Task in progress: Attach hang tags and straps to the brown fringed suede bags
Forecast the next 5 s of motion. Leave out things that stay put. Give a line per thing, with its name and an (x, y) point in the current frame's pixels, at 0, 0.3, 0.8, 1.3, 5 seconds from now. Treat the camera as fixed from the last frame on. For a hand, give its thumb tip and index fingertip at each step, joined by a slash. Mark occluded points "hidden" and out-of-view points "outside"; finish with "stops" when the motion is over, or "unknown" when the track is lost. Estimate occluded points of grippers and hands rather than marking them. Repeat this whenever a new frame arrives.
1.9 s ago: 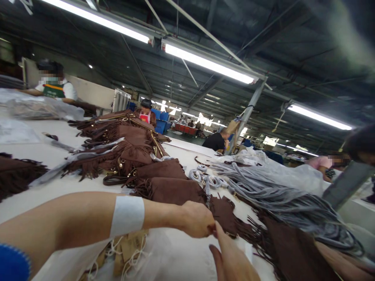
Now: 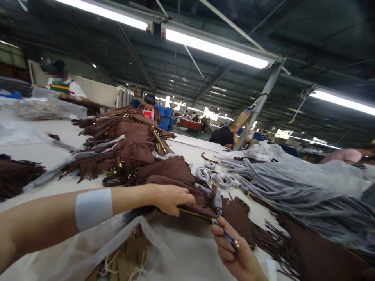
brown fringed suede bag: (186, 201) (179, 191) (179, 189) (190, 203) (118, 206)
thin plastic tag fastener: (224, 212) (236, 211) (234, 202) hidden hidden
left hand: (178, 217)/(194, 210) (215, 225)/(221, 223) (218, 215)/(221, 212) (166, 205)/(164, 206) (38, 231)/(68, 211)
right hand: (223, 225)/(220, 226) (228, 225)/(222, 226) (233, 223)/(230, 225) (227, 222)/(221, 222) (72, 227)/(78, 232)

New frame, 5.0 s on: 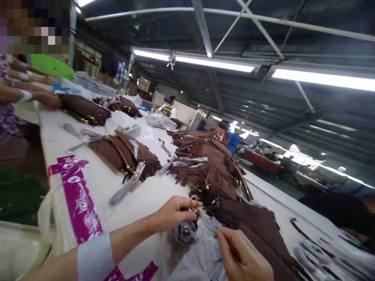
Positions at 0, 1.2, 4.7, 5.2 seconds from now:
brown fringed suede bag: (249, 219) (249, 219) (249, 219) (261, 231)
brown fringed suede bag: hidden (206, 209) (227, 230) (261, 253)
coiled gray-wrapped strap with gold clasps: (186, 229) (194, 235) outside outside
left hand: (198, 220)/(204, 214) (201, 217)/(199, 222) (188, 204)/(192, 204) (252, 215)/(251, 208)
right hand: (220, 235)/(215, 239) (210, 230)/(205, 228) outside unknown

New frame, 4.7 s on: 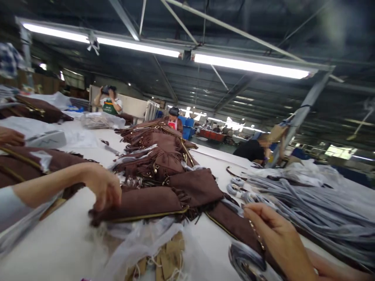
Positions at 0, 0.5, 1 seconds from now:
brown fringed suede bag: (196, 187) (204, 188) (233, 179)
brown fringed suede bag: (142, 204) (169, 207) (169, 207)
left hand: (117, 199)/(126, 196) (192, 179)/(191, 174) (209, 160)/(213, 163)

